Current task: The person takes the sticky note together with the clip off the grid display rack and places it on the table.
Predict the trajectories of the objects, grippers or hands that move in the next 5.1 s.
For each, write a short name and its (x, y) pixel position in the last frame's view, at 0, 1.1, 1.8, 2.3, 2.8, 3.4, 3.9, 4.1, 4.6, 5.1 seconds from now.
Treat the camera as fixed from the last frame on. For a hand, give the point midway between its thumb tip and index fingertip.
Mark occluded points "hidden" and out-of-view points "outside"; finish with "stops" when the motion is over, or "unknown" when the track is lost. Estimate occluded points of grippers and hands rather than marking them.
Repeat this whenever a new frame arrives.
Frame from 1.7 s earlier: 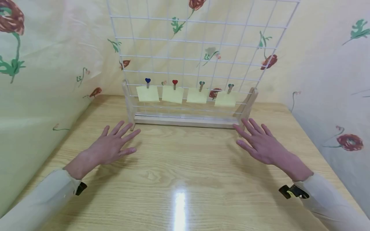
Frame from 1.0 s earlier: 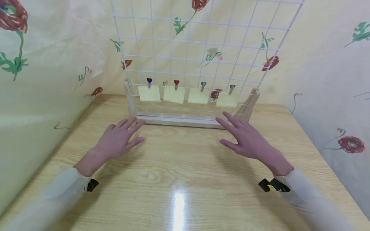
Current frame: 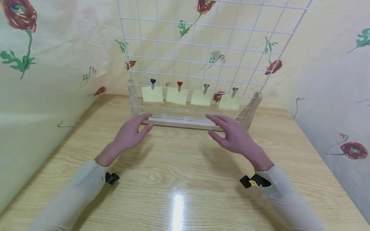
left hand: (158, 119) (149, 101) (150, 97) (152, 97) stops
right hand: (214, 125) (184, 110) (165, 95) (157, 89) (157, 84) (155, 84) (155, 83) (155, 83) (158, 83) (160, 84)

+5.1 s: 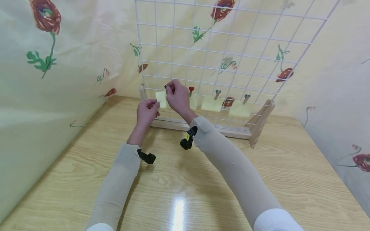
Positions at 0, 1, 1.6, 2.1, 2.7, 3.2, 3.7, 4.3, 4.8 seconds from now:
yellow sticky note: (161, 99) (162, 100) (165, 100) (168, 100) (169, 100) stops
blue heart clip: (166, 87) (167, 87) (170, 87) (176, 88) (182, 89) (194, 92) (205, 97) (221, 101) (232, 103)
right hand: (173, 87) (174, 86) (177, 85) (184, 86) (190, 87) (200, 90) (212, 95) (229, 99) (240, 102)

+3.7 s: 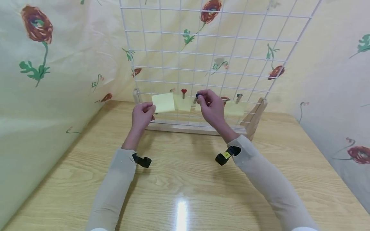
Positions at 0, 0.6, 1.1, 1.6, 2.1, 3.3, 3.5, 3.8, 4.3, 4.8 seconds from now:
yellow sticky note: (163, 103) (164, 103) (164, 104) (162, 104) (158, 103) (162, 116) (163, 120) (161, 126) (160, 130) (161, 135)
blue heart clip: (197, 98) (213, 101) (224, 102) (232, 106) (240, 110) (238, 123) (233, 125) (230, 131) (226, 138) (227, 139)
left hand: (161, 106) (161, 106) (161, 106) (160, 106) (155, 104) (159, 113) (161, 116) (162, 120) (162, 123) (163, 128)
right hand: (204, 95) (220, 98) (232, 101) (239, 104) (247, 108) (245, 121) (241, 124) (237, 129) (234, 137) (233, 138)

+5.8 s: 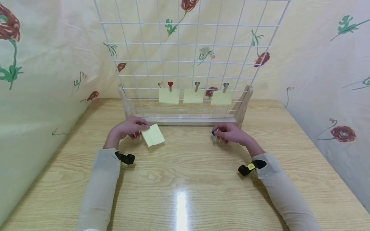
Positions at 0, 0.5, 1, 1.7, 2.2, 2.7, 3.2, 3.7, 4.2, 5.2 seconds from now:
yellow sticky note: (153, 135) (153, 138) (154, 139) (155, 141) (157, 143) stops
left hand: (155, 128) (156, 131) (156, 131) (157, 132) (159, 132) (159, 132) (158, 132) (159, 130) (159, 128) (162, 123)

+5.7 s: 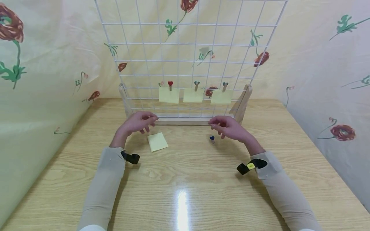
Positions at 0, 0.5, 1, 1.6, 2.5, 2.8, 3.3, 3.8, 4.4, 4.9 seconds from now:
left hand: (163, 119) (165, 117) (165, 114) (164, 115) (164, 115) (164, 113) (165, 110) (166, 108) (166, 107) (166, 104)
right hand: (217, 125) (214, 122) (214, 121) (216, 118) (212, 117) (210, 116) (205, 116) (199, 113) (190, 109) (186, 104)

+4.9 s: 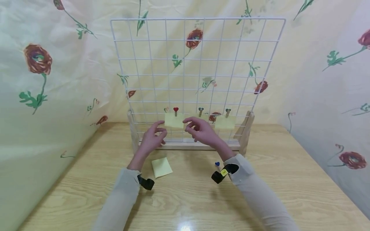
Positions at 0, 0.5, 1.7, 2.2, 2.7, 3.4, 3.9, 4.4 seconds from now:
right hand: (190, 126) (187, 121) (183, 112) (180, 110) stops

